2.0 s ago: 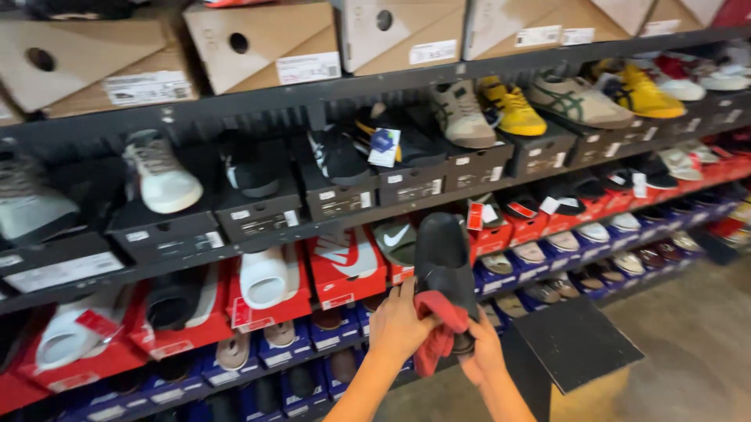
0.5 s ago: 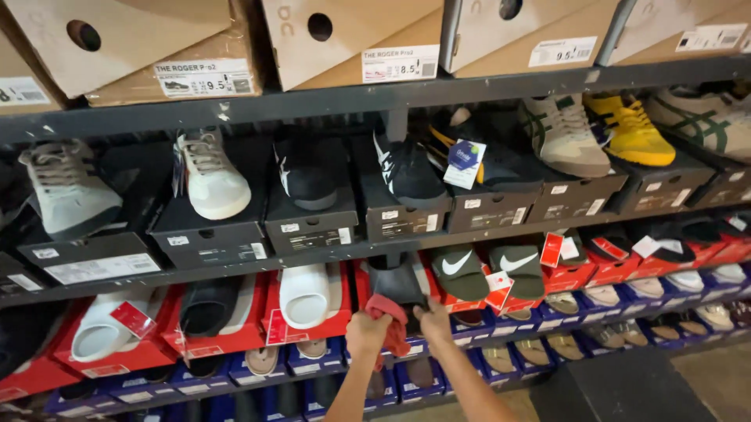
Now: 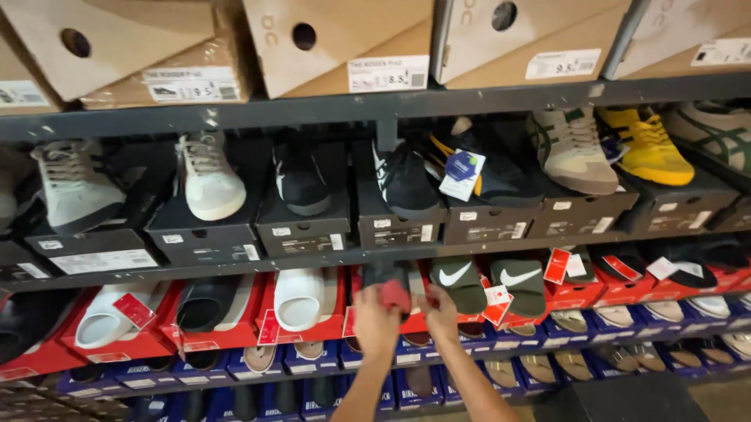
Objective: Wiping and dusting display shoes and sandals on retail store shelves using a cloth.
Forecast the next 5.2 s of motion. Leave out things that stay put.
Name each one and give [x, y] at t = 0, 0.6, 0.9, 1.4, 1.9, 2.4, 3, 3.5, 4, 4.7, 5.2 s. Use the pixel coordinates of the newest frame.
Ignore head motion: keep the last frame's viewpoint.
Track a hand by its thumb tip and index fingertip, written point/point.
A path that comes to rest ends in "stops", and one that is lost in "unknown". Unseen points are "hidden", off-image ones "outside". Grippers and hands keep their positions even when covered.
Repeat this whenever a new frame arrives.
red cloth: [394, 297] [458, 291] [464, 293] [462, 318] [498, 381] [550, 338] [593, 364] [644, 369] [602, 345] [619, 288] [618, 296]
black slide sandal: [385, 279] [391, 294] stops
olive green Nike slide sandal: [458, 282] [466, 278] [468, 289] [470, 310] [515, 344] [521, 389] [584, 389] [629, 316] [654, 340] [606, 380] [603, 384]
left hand: [392, 309]/[380, 290] [448, 286]/[449, 270] [456, 288]/[456, 280] [464, 313]/[463, 301] [489, 370]/[502, 354] [542, 333]/[553, 322] [553, 350]/[592, 344] [609, 395]/[647, 384] [578, 380]/[598, 354] [595, 305]/[614, 281] [588, 303]/[621, 278]
right hand: [422, 303]/[430, 289] [464, 298]/[465, 286] [469, 304]/[468, 291] [499, 317]/[498, 304] [517, 345]/[513, 327] [539, 388]/[547, 331] [596, 375]/[600, 329] [643, 308]/[640, 283] [686, 312]/[672, 292] [634, 349]/[622, 324] [624, 351]/[615, 318]

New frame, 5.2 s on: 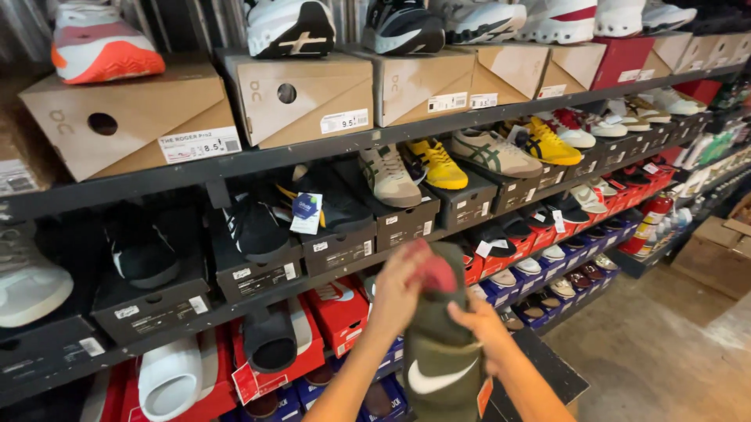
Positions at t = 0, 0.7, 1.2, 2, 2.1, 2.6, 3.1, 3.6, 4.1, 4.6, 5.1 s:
red cloth: [432, 270] [462, 329] [431, 355] [415, 252] [449, 234] [516, 310] [546, 366] [485, 389] [390, 387] [353, 346] [361, 317]
olive green Nike slide sandal: [442, 340] [451, 338] [459, 320] [456, 301] [454, 311] [464, 281] [546, 281] [467, 323] [355, 346] [341, 324] [358, 337]
left hand: [417, 282]/[429, 256] [444, 326]/[457, 319] [423, 362]/[444, 344] [424, 267]/[415, 235] [442, 245]/[434, 218] [512, 307]/[519, 301] [539, 399]/[555, 376] [477, 405]/[482, 389] [392, 400]/[389, 387] [362, 365]/[360, 359] [361, 323]/[353, 294]
right hand: [452, 310]/[444, 288] [466, 295]/[453, 292] [490, 299]/[462, 288] [485, 363]/[466, 321] [481, 366]/[463, 320] [492, 369]/[478, 332] [598, 361]/[548, 341] [509, 363]/[477, 355] [393, 359]/[374, 368] [377, 332]/[357, 334] [382, 323]/[359, 335]

